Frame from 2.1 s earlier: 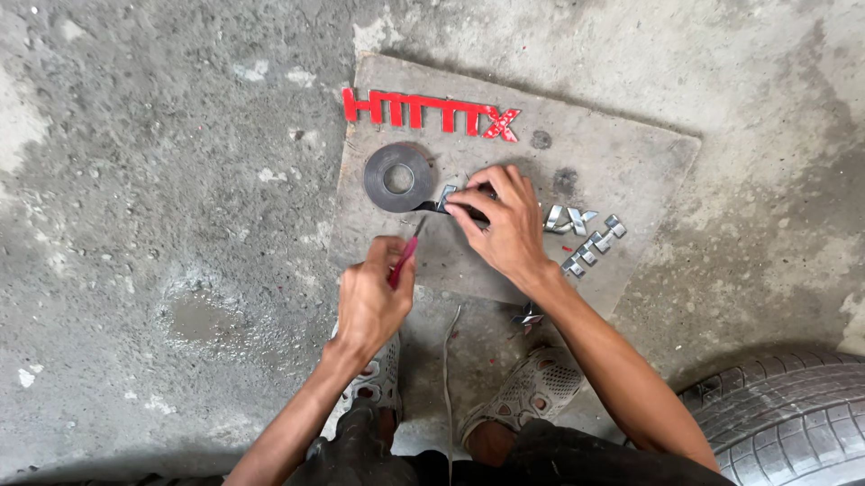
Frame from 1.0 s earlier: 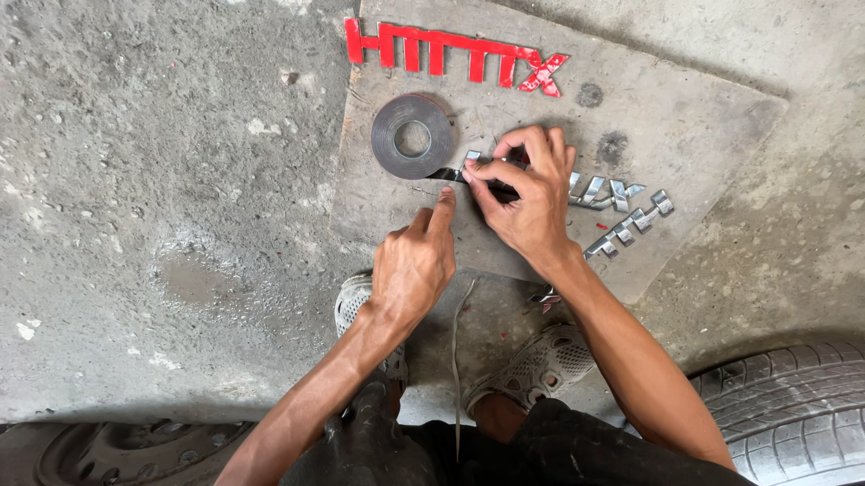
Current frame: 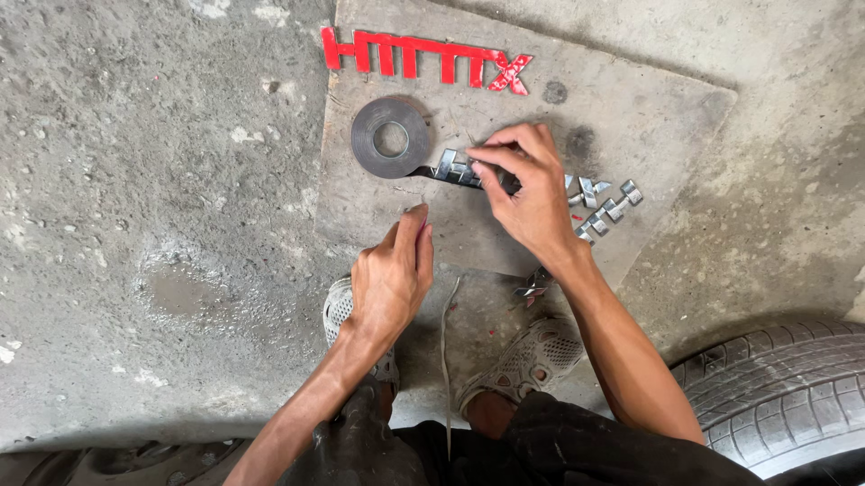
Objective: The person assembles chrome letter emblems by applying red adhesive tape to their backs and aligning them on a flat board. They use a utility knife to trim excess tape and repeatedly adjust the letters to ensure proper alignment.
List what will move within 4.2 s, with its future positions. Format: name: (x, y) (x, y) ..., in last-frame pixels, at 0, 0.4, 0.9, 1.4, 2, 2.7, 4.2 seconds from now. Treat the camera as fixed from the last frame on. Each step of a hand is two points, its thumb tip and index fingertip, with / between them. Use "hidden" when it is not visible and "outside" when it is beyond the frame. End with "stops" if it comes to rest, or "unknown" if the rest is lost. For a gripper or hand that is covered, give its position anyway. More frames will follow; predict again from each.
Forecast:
pink utility knife: (420, 232) (430, 216) (441, 198) (442, 194) (438, 195) hidden (323, 232)
chrome HILUX emblem with dark tape strip: (520, 180) (521, 179) (520, 176) (522, 174) (525, 176) (526, 181) (498, 225)
roll of grey tape with red backing: (391, 138) (391, 138) (391, 138) (391, 138) (391, 138) (391, 138) (325, 206)
left hand: (426, 231)/(420, 211) (440, 222)/(430, 224) (447, 223)/(440, 201) (447, 214)/(439, 209) (444, 217)/(435, 194) (422, 210)/(415, 192) (337, 232)/(336, 199)
right hand: (473, 169)/(469, 151) (452, 168)/(459, 154) (449, 167)/(457, 155) (450, 164)/(458, 153) (453, 165)/(459, 156) (451, 161)/(456, 150) (453, 228)/(452, 157)

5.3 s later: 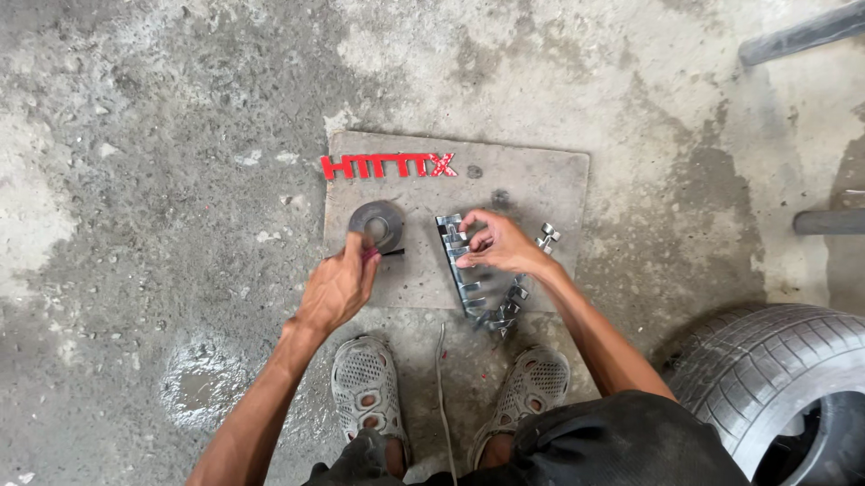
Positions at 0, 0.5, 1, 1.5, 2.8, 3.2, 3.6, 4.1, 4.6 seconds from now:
pink utility knife: (368, 257) (409, 252) hidden hidden (396, 324) (395, 338) (375, 340) (394, 295) hidden
chrome HILUX emblem with dark tape strip: (462, 265) (476, 241) (475, 240) (472, 240) (473, 239) (470, 245) (444, 235) (447, 241) (452, 231)
left hand: (376, 255)/(363, 241) (410, 256)/(405, 252) (414, 258)/(421, 236) (420, 259)/(425, 232) (402, 315)/(407, 302) (402, 334)/(403, 322) (382, 334)/(385, 321) (388, 304)/(390, 298) (439, 245)/(440, 234)
right hand: (436, 265)/(441, 228) (457, 236)/(457, 198) (449, 229)/(450, 218) (450, 230)/(453, 221) (449, 230)/(454, 202) (439, 233)/(455, 204) (440, 208)/(459, 193) (454, 228)/(463, 206) (453, 242)/(469, 206)

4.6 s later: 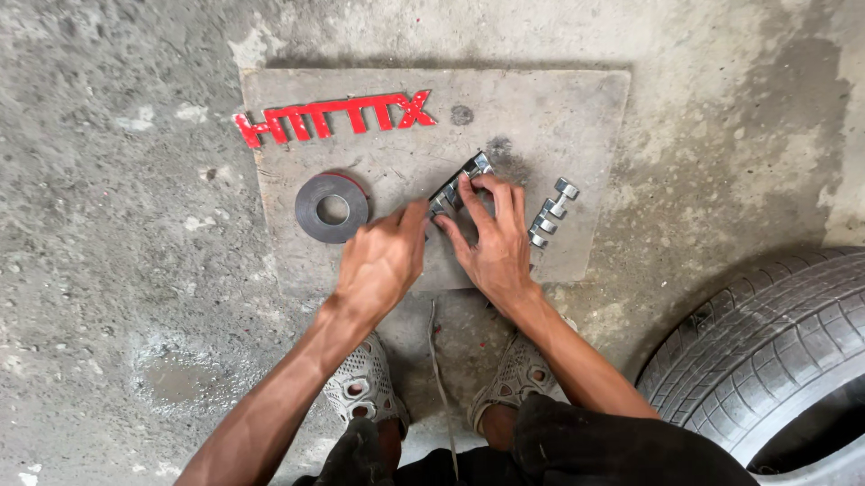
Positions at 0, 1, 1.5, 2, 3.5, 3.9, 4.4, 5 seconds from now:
pink utility knife: hidden hidden hidden hidden hidden (345, 181) (362, 143) (368, 138)
left hand: (421, 225)/(420, 210) (428, 220)/(433, 194) (430, 221)/(439, 180) (433, 224)/(447, 172) (417, 226)/(438, 174) (414, 200)/(422, 187) (425, 186)/(428, 179) (427, 184)/(428, 178)
right hand: (439, 218)/(458, 172) (451, 230)/(464, 187) (450, 221)/(459, 181) (448, 221)/(458, 180) (440, 213)/(454, 174) stops

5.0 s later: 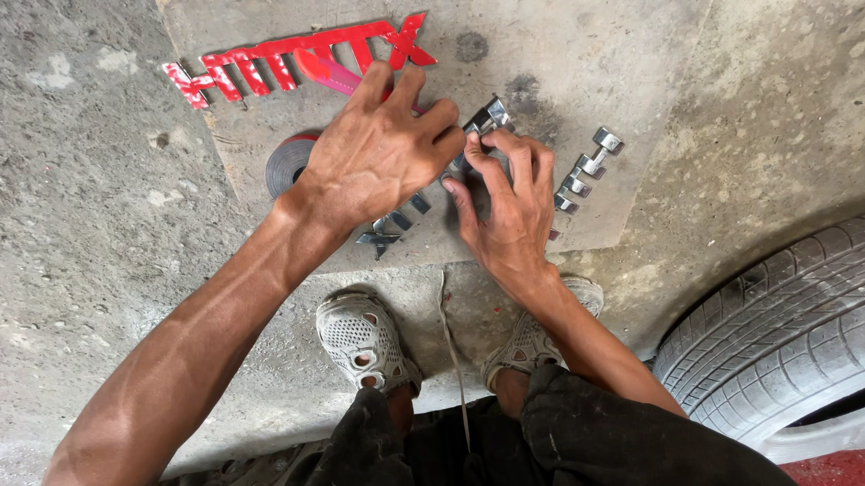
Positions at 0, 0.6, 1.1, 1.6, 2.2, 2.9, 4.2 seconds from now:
pink utility knife: (351, 85) (383, 64) (349, 78) (365, 61) (315, 103) hidden hidden
left hand: (430, 142)/(431, 134) (451, 135)/(443, 120) (430, 141)/(425, 133) (442, 135)/(436, 132) (425, 131)/(428, 123) (441, 162)/(435, 147) (450, 169)/(451, 148)
right hand: (450, 182)/(467, 141) (451, 183)/(470, 159) (446, 182)/(464, 137) (447, 182)/(468, 153) (447, 178)/(467, 141) (452, 183)/(468, 137) (459, 185)/(471, 156)

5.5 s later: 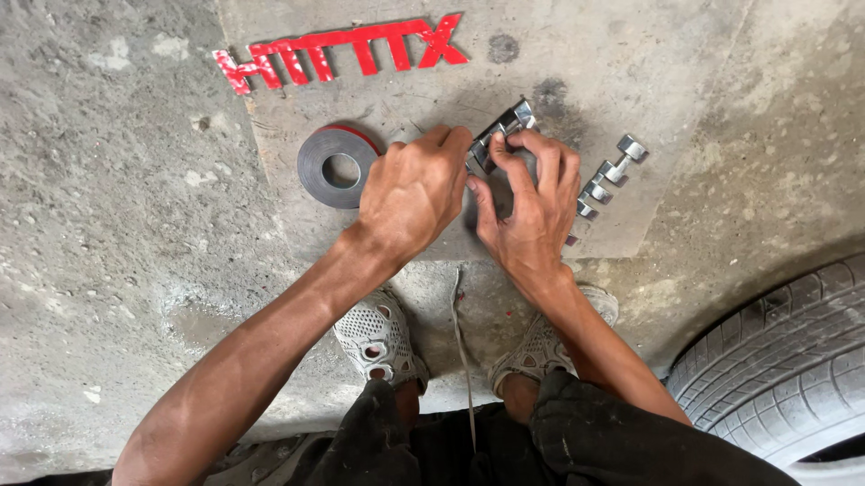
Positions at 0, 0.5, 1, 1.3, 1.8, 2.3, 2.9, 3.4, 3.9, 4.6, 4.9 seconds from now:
pink utility knife: hidden hidden hidden hidden (351, 183) (356, 126) (379, 105) (335, 157) (356, 123) (364, 104) (369, 102)
left hand: (464, 165)/(457, 153) (465, 172)/(461, 151) (465, 176)/(465, 156) (464, 185)/(462, 164) (439, 177)/(445, 164) (430, 164)/(433, 161) (452, 153)/(444, 145) (416, 174)/(431, 163) (436, 164)/(434, 163) (439, 155)/(444, 155) (443, 155)/(444, 156)

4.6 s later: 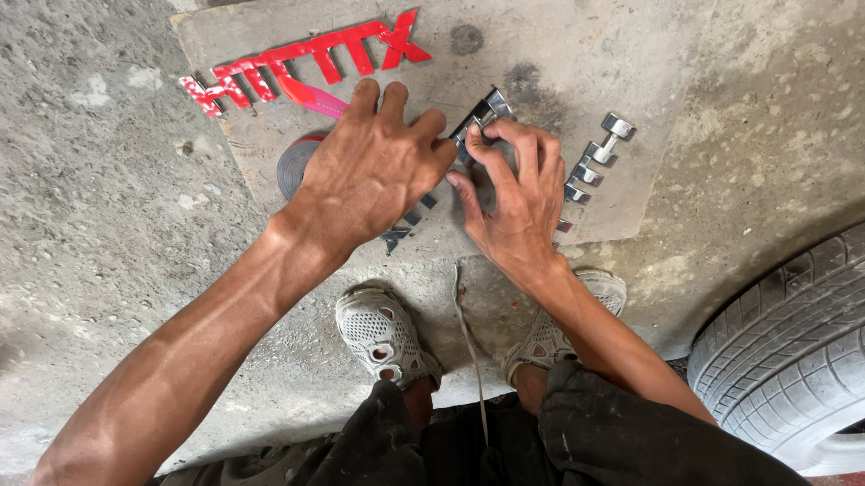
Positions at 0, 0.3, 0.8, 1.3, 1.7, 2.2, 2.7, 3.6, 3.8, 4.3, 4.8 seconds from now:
pink utility knife: (338, 109) (342, 107) (367, 83) (314, 201) hidden hidden hidden hidden (388, 164) hidden hidden
left hand: (420, 153)/(425, 152) (424, 152)/(426, 152) (452, 152)/(413, 147) (405, 170)/(413, 153) (430, 176)/(424, 166) (430, 170)/(426, 163) (436, 175)/(432, 163) (445, 165)/(435, 128) (403, 165)/(400, 153) (419, 179)/(415, 171) (416, 183)/(416, 173)
right hand: (452, 177)/(467, 137) (452, 177)/(469, 136) (457, 184)/(470, 138) (453, 178)/(468, 137) (454, 176)/(468, 133) (451, 176)/(466, 133) (453, 177)/(467, 130) (448, 172)/(466, 124) (449, 171)/(467, 130) (460, 173)/(449, 163) (456, 172)/(453, 168)

